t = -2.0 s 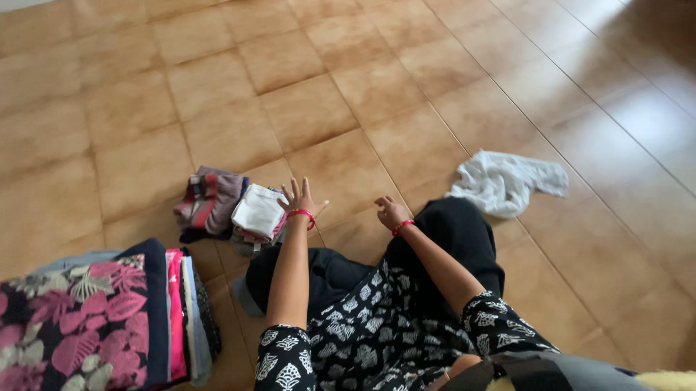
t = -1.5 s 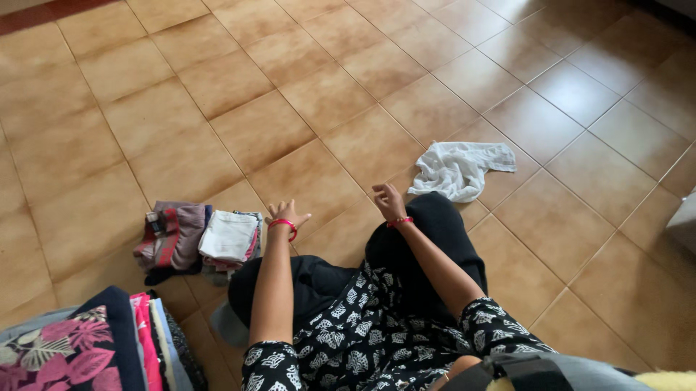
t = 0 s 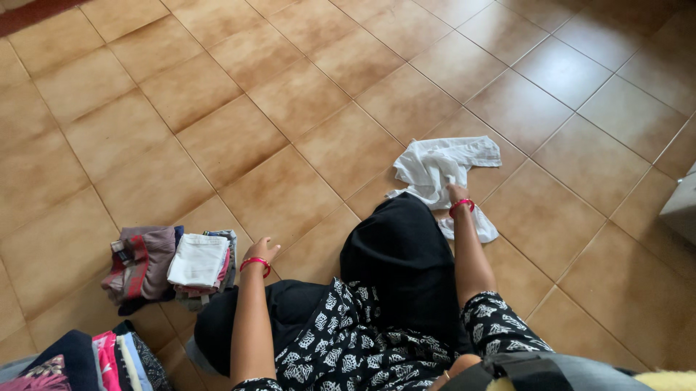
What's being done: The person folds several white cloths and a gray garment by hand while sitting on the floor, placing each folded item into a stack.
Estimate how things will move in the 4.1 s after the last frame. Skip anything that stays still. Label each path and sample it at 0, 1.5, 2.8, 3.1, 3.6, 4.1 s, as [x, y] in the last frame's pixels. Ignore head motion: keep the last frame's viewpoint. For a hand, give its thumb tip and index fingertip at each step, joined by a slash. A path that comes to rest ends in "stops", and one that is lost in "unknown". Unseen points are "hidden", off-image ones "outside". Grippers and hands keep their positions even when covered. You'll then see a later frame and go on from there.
large white rectangular cloth: [448, 165] [323, 268] [303, 216] [303, 216] [302, 215] [298, 211]
left hand: [281, 244]/[269, 235] [235, 265]/[227, 264] [259, 272]/[258, 270] [258, 286]/[255, 286] [250, 260]/[249, 266] [254, 256]/[248, 255]
right hand: [444, 179]/[444, 176] [388, 197]/[385, 191] [389, 195]/[383, 194] [393, 198]/[392, 198] [382, 182]/[382, 183] [374, 184]/[377, 174]

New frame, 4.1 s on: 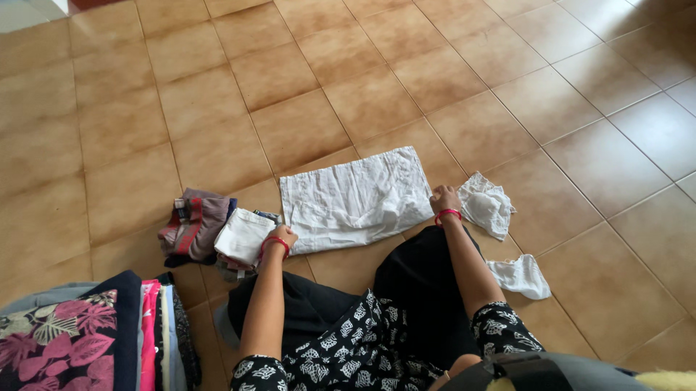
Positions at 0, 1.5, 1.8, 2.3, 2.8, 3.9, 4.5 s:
large white rectangular cloth: [355, 202] [352, 216] [353, 214] [353, 203] stops
left hand: [298, 234]/[293, 231] [306, 221]/[297, 220] [294, 216]/[292, 220] [273, 193]/[269, 192] [280, 194]/[278, 184] [301, 216]/[299, 213] [293, 248]/[278, 243]
right hand: [429, 194]/[435, 185] [408, 191]/[410, 190] [425, 183]/[429, 183] [431, 163]/[428, 160] [419, 162]/[416, 156] [434, 181]/[435, 181] [430, 197]/[433, 200]

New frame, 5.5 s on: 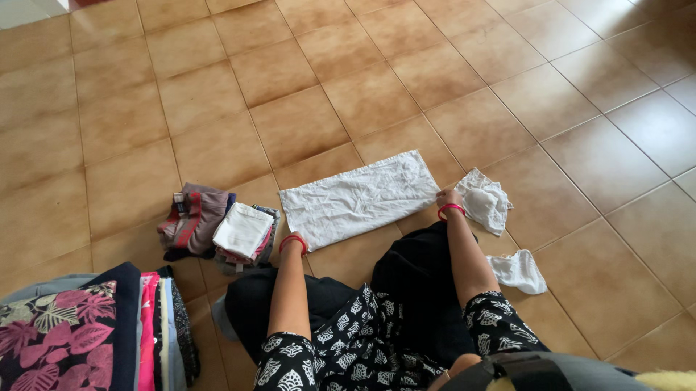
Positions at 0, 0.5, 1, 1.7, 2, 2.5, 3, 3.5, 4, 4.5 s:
large white rectangular cloth: [359, 200] [369, 189] [368, 198] [367, 204] [367, 205] [368, 205] [370, 205] [371, 204] [368, 205] [378, 202]
left hand: [309, 244]/[302, 241] [297, 208]/[294, 207] [295, 205]/[292, 204] [296, 213]/[296, 209] [305, 221]/[295, 211] [307, 225]/[295, 204] [324, 221]/[318, 198] [334, 231]/[318, 205] [332, 238]/[312, 206] [345, 223]/[328, 200]
right hand: [439, 195]/[436, 191] [453, 174]/[454, 172] [447, 182]/[450, 175] [437, 178]/[430, 168] [439, 180]/[431, 166] [442, 183]/[437, 172] [411, 195]/[406, 178] [420, 198]/[422, 173] [430, 191]/[444, 190] [441, 176]/[459, 170]

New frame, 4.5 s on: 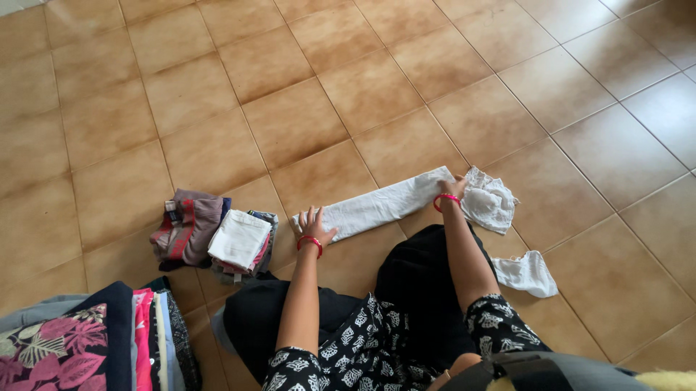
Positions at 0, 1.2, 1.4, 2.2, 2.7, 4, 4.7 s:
large white rectangular cloth: [374, 206] [334, 220] [329, 221] [331, 221] [335, 220] [339, 229] [339, 226]
left hand: [340, 230]/[322, 205] [300, 225]/[297, 218] [294, 223]/[290, 216] [308, 233]/[299, 214] [323, 220]/[315, 211] [321, 221]/[316, 211] [327, 238]/[332, 221]
right hand: [438, 176]/[457, 170] [370, 209]/[369, 201] [363, 229]/[356, 218] [371, 224]/[362, 208] [362, 212]/[372, 196] [347, 245]/[346, 229] [349, 247]/[348, 217]

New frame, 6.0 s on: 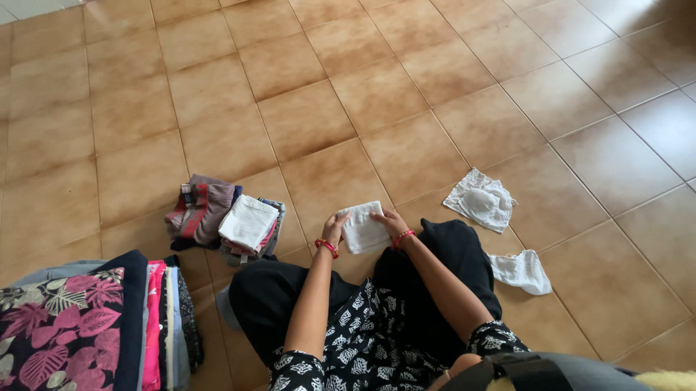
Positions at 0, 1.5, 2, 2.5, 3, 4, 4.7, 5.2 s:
large white rectangular cloth: [363, 226] [325, 206] [244, 209] [246, 216] [236, 206] [247, 216] [245, 215] [252, 211]
left hand: [345, 207]/[349, 210] [306, 196]/[310, 196] [240, 212]/[235, 206] [224, 208]/[232, 217] [237, 212]/[232, 210] [242, 222]/[229, 227] [270, 204]/[243, 194] [276, 210]/[240, 207]

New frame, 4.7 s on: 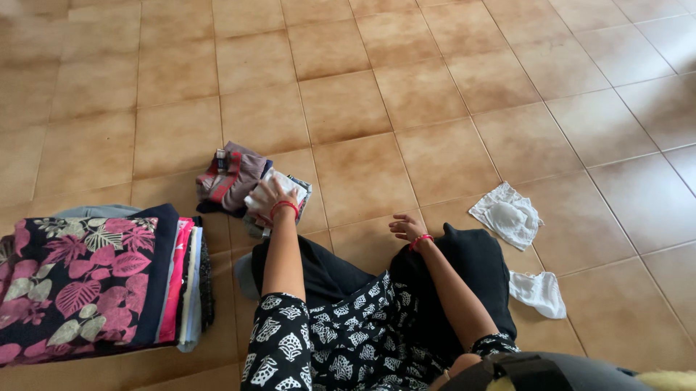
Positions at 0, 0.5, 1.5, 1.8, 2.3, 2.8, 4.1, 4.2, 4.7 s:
small crumpled white cloth: [507, 215] [507, 215] [506, 200] [473, 193] [392, 217] [383, 233] [381, 229] [385, 225] [387, 228]
left hand: [296, 189]/[271, 175] [300, 195]/[266, 187] [339, 197]/[324, 180] [361, 211]/[352, 193] [388, 228]/[381, 198] [389, 215]/[390, 216] [364, 196]/[360, 188] [367, 194]/[367, 188] [381, 212]/[378, 194]
right hand: [395, 221]/[392, 214] [394, 220]/[390, 214] [469, 206]/[478, 209] [453, 207]/[456, 207] [416, 208]/[411, 209] [404, 224]/[400, 218] [408, 214]/[406, 203] [412, 209]/[408, 204] [418, 211]/[413, 208]

